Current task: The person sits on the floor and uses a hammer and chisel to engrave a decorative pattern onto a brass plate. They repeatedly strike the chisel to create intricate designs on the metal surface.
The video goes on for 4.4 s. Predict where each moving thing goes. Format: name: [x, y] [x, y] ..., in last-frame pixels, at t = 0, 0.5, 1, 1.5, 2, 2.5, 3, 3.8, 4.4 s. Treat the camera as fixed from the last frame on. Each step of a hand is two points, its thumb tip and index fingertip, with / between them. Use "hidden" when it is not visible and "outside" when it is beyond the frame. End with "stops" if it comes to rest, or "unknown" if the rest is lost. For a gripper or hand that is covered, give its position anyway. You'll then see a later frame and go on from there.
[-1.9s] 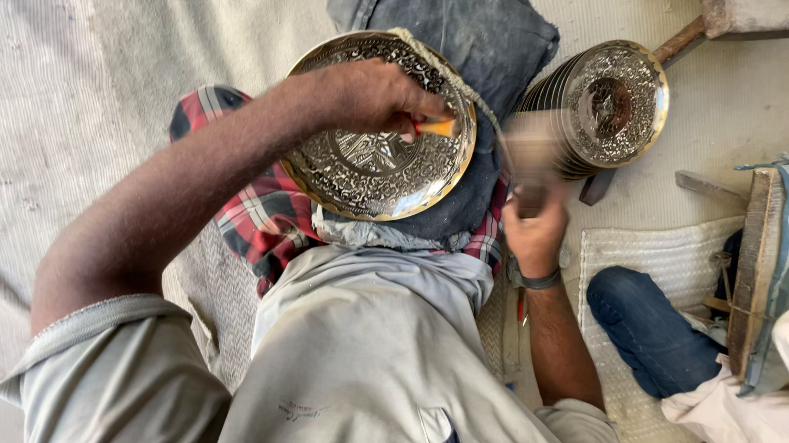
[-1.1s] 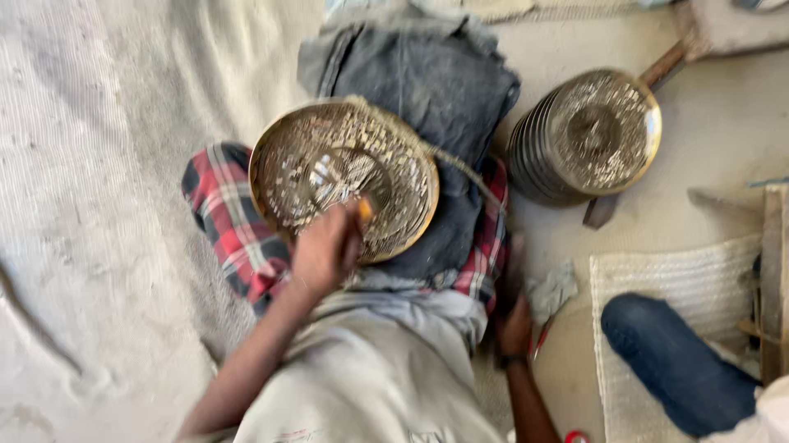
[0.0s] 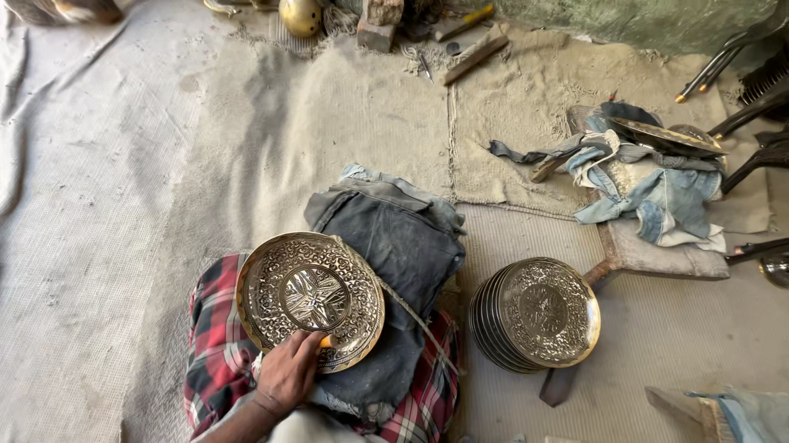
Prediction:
orange-handled chisel: [324, 341] [317, 340] [276, 307] [239, 250] [289, 214] [271, 229] [294, 231] [314, 253] [339, 262]
braided rope: [385, 287] [385, 287] [385, 285] [337, 253] [330, 253] [315, 252] [322, 252] [337, 254] [337, 254]
left hand: [315, 351]/[319, 330] [306, 353]/[314, 329] [276, 312]/[273, 296] [249, 257]/[253, 242] [295, 230]/[292, 223] [280, 241]/[268, 229] [296, 245]/[289, 231] [320, 270]/[316, 235] [344, 276]/[334, 243]
right hand: [460, 394]/[472, 382] [466, 403]/[476, 398] [434, 385]/[445, 377] [376, 312]/[389, 309] [374, 260]/[388, 257] [366, 249]/[378, 245] [373, 258]/[384, 257] outside [424, 399]/[451, 375]

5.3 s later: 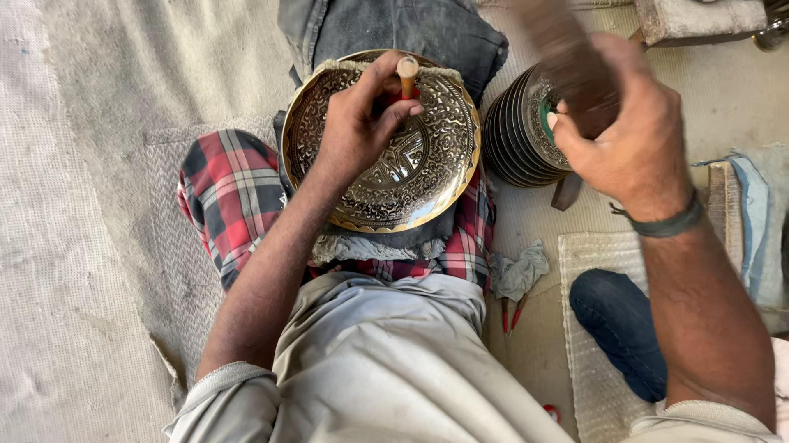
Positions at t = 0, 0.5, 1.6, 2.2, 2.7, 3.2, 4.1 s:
wooden mallet stick: [577, 71] [632, 77] [581, 85] [631, 73] [596, 77] [597, 92] [531, 110]
right hand: [564, 108]/[581, 65] [572, 106]/[587, 72] [565, 110]/[568, 84] [568, 96]/[604, 51] [550, 108]/[570, 54] [556, 131]/[572, 78] [552, 147]/[576, 87]

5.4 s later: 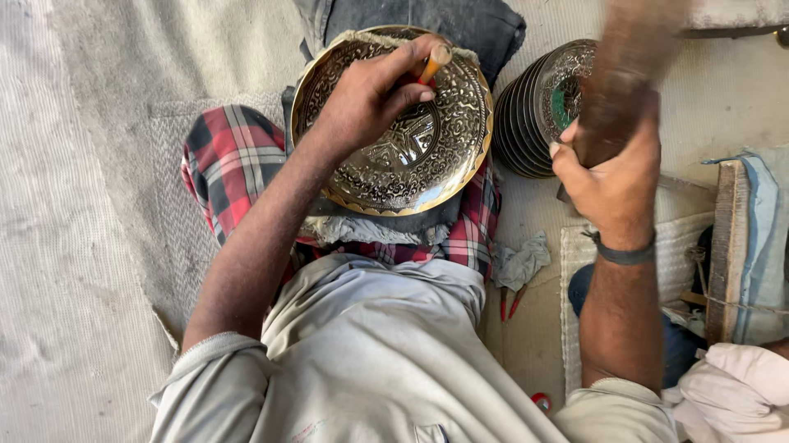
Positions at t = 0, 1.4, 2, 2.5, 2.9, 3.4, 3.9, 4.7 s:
wooden mallet stick: [619, 96] [556, 103] [574, 107] [533, 114] [605, 110] [574, 102] [544, 97] [523, 89]
right hand: [558, 144]/[590, 90] [549, 149]/[578, 98] [547, 159]/[575, 95] [546, 162]/[582, 104] [545, 157]/[598, 93] [542, 158]/[566, 96] [545, 145]/[575, 93] [545, 131]/[572, 87]

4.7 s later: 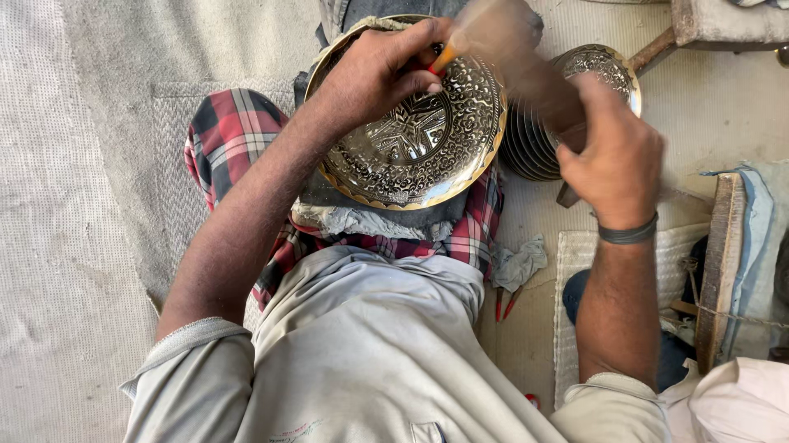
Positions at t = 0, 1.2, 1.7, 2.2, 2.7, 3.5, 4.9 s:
wooden mallet stick: [542, 89] [641, 90] [545, 98] [566, 98] [617, 84] [548, 86] [544, 86]
left hand: [441, 89]/[455, 32] [442, 88]/[459, 31] [441, 88]/[461, 29] [444, 79]/[459, 23] [441, 77]/[458, 18] stops
right hand: [561, 133]/[594, 90] [563, 129]/[594, 91] [557, 143]/[591, 89] [555, 151]/[593, 93] [562, 124]/[585, 73] [562, 125]/[592, 73] [553, 136]/[586, 86]

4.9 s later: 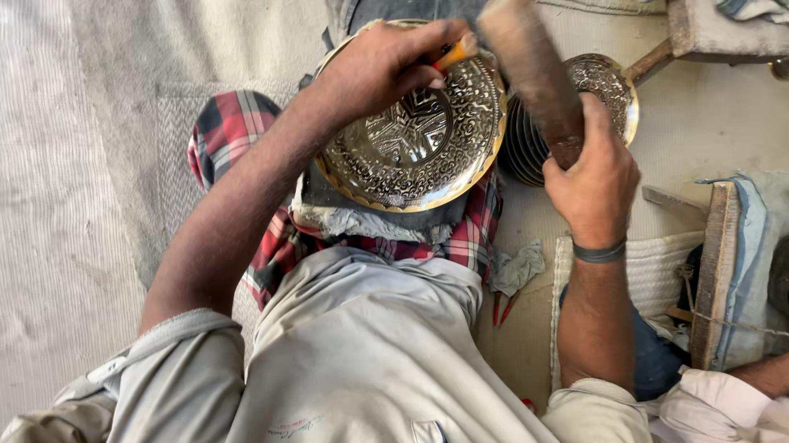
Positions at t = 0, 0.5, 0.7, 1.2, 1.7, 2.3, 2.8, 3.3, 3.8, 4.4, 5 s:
orange-handled chisel: [450, 58] [453, 63] [438, 65] [419, 81] [212, 93] [246, 91] [208, 128] [401, 104] [417, 73] [420, 72] [415, 78]
wooden mallet stick: [546, 96] [533, 109] [528, 112] [530, 116] [490, 249] [492, 253] [494, 257] [528, 241] [545, 105] [578, 105] [557, 110]
left hand: [444, 80]/[465, 25] [440, 87]/[462, 34] [433, 92]/[454, 40] [416, 95]/[422, 65] [227, 90]/[196, 63] [264, 105]/[242, 82] [228, 129]/[200, 110] [405, 128]/[388, 81] [428, 97]/[412, 45] [427, 93]/[414, 42] [428, 92]/[418, 58]
right hand: [554, 145]/[588, 97] [534, 154]/[581, 102] [537, 158]/[579, 105] [522, 171]/[561, 121] [489, 249]/[501, 229] [468, 194]/[470, 181] [489, 263]/[504, 242] [501, 263]/[532, 246] [577, 157]/[612, 95] [616, 132]/[598, 62] [601, 144]/[583, 80]

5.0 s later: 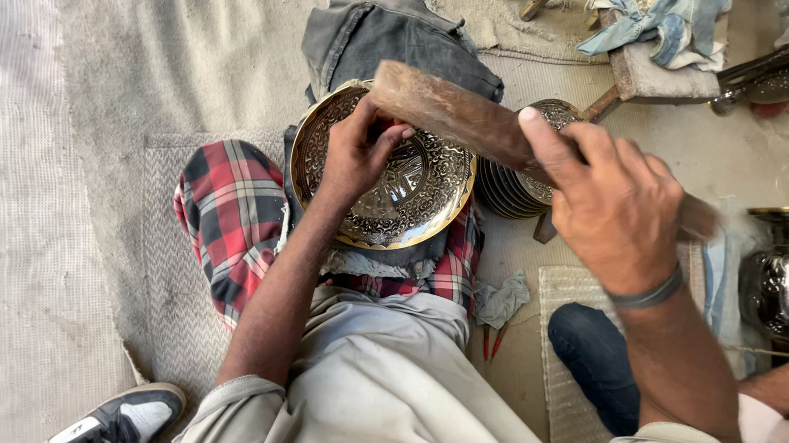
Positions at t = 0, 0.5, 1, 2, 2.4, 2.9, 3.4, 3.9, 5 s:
orange-handled chisel: [392, 119] [393, 104] [430, 122] [433, 123] [430, 123] [431, 122] [413, 102] [415, 106] [414, 108]
wooden mallet stick: [512, 138] [609, 109] [542, 176] [551, 173] [541, 176] [559, 171] [502, 148] [515, 135] [515, 144]
left hand: [405, 130]/[393, 103] [405, 127]/[387, 85] [425, 139]/[446, 99] [422, 142]/[450, 106] [422, 142]/[451, 106] [424, 132]/[448, 99] [412, 131]/[414, 85] [415, 130]/[422, 82] [414, 135]/[424, 86]
right hand: [556, 164]/[526, 111] [542, 161]/[557, 95] [504, 215]/[563, 177] [507, 220]/[563, 175] [511, 217]/[559, 172] [520, 211]/[576, 170] [524, 198]/[543, 137] [537, 174]/[546, 118] [539, 192]/[564, 138]

